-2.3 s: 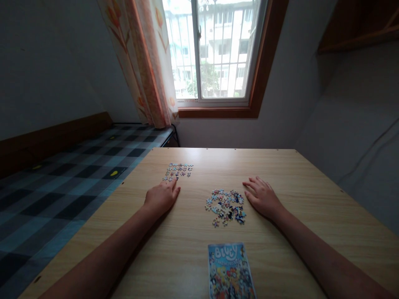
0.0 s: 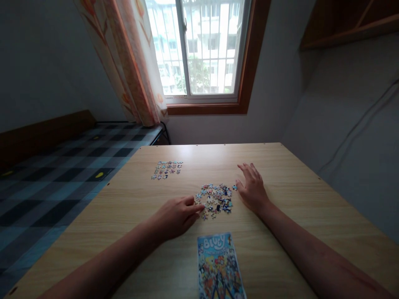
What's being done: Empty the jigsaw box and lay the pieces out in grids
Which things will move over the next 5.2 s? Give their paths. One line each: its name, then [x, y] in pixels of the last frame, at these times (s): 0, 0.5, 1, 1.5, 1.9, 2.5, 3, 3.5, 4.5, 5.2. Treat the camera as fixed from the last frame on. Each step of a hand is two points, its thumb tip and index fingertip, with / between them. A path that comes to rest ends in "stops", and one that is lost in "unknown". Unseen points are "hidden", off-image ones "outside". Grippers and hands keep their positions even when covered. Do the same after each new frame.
light blue puzzle piece: [203, 209] [179, 204] [174, 189] [172, 186] [172, 185] [171, 177] stops
dark and white puzzle piece: hidden hidden hidden hidden hidden hidden hidden hidden [203, 217] [193, 211]
left hand: [199, 214]/[205, 211] [179, 206]/[175, 209] [169, 189]/[175, 186] [176, 197]/[175, 195] [175, 196]/[171, 192] [177, 187]/[172, 181] [177, 186]/[172, 181] [193, 204]/[197, 203] [196, 223]/[205, 224] [189, 218]/[186, 224]
right hand: [239, 180]/[237, 167] [242, 179]/[239, 167] [241, 178]/[235, 171] [239, 180]/[233, 180] [238, 181]/[232, 182] [236, 183]/[230, 183] [235, 183]/[229, 182] [229, 188]/[222, 187] [224, 209]/[214, 211] [225, 201]/[214, 199]

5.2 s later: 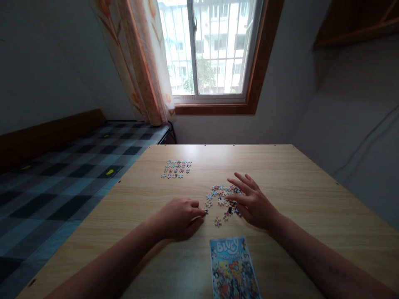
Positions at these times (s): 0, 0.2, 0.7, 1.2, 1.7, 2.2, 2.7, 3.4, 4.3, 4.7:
dark and white puzzle piece: [206, 212] [187, 196] [187, 176] stops
left hand: [201, 219]/[197, 224] [187, 203]/[183, 208] [186, 187]/[186, 179] [186, 185]/[186, 178] [188, 186]/[189, 178] [198, 205]/[203, 204] [196, 205]/[205, 200] stops
right hand: [237, 202]/[226, 200] [240, 198]/[229, 197] [239, 198]/[229, 197] [237, 197]/[228, 197] [253, 183]/[244, 183] [256, 186]/[247, 188] [249, 189]/[243, 188] [246, 197]/[239, 195] [244, 206]/[243, 203] [248, 205]/[252, 203]

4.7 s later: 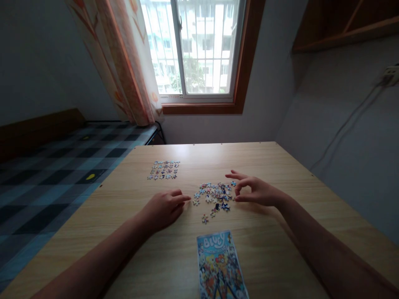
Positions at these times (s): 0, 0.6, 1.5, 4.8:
pale multicolored puzzle piece: [235, 198] [203, 216] [173, 186] [173, 184]
left hand: [183, 204]/[192, 202] [201, 215]/[203, 217] [171, 189]/[173, 190] [176, 214]/[168, 220]
right hand: [234, 201]/[238, 199] [203, 214]/[207, 214] [229, 188]/[222, 191] [307, 164]/[323, 152]

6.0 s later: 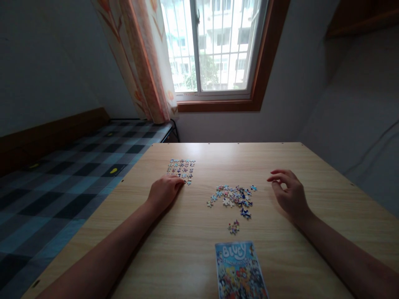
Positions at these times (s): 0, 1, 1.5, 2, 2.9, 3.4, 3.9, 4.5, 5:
blue and purple puzzle piece: hidden hidden hidden hidden hidden hidden [242, 202] [230, 215] [166, 184]
left hand: [182, 183]/[184, 185] [184, 187]/[187, 186] [188, 187]/[189, 189] [200, 202]/[211, 195] [217, 216]/[225, 201] [217, 212]/[225, 204] [218, 207]/[227, 203] [223, 222]/[229, 220] [165, 186]/[164, 188]
right hand: [274, 182]/[268, 182] [271, 182]/[266, 185] [270, 182]/[265, 187] [250, 197]/[241, 193] [243, 214]/[236, 212] [235, 213]/[230, 208] [242, 201]/[242, 202] [238, 220]/[235, 219] [251, 198]/[248, 199]

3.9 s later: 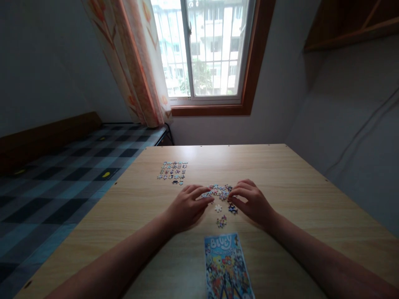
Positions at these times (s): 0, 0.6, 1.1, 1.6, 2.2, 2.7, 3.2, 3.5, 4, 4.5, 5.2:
blue and purple puzzle piece: [229, 199] [217, 210] [159, 186] [161, 187] [168, 184] stops
left hand: [207, 205]/[216, 201] [211, 217]/[216, 215] [158, 187]/[158, 190] [160, 189]/[161, 190] [167, 183]/[169, 186] [167, 184]/[169, 186] [155, 172]/[156, 172] [169, 182]/[169, 181] [187, 193]/[187, 190] [198, 208]/[201, 209] [199, 210]/[205, 206]
right hand: [229, 198]/[229, 200] [224, 215]/[221, 214] [237, 196]/[235, 196] [236, 196]/[234, 197] [237, 196]/[234, 197] [237, 197]/[233, 197] [238, 194]/[235, 195] [244, 184]/[242, 184] [232, 198]/[226, 192] [227, 209]/[219, 200] [230, 199]/[222, 192]

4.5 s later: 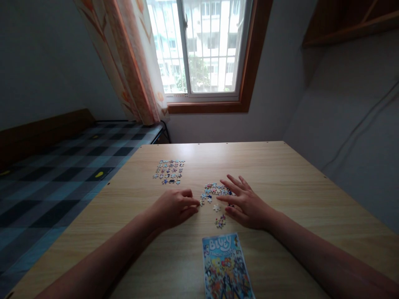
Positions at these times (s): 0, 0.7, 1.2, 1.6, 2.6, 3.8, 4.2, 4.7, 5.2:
left hand: [196, 208]/[199, 208] [197, 210]/[203, 206] [200, 211]/[207, 204] [200, 211]/[205, 205] [198, 213]/[199, 215] [204, 210]/[207, 209] [207, 216]/[213, 213] [210, 226]/[219, 224] [210, 222]/[218, 219]
right hand: [226, 209]/[218, 199] [229, 198]/[221, 191] [226, 197]/[222, 195] [228, 195]/[227, 196] [239, 190]/[236, 190] [241, 210]/[238, 210] [237, 217]/[230, 217] [239, 206]/[232, 207] [233, 201]/[230, 196]

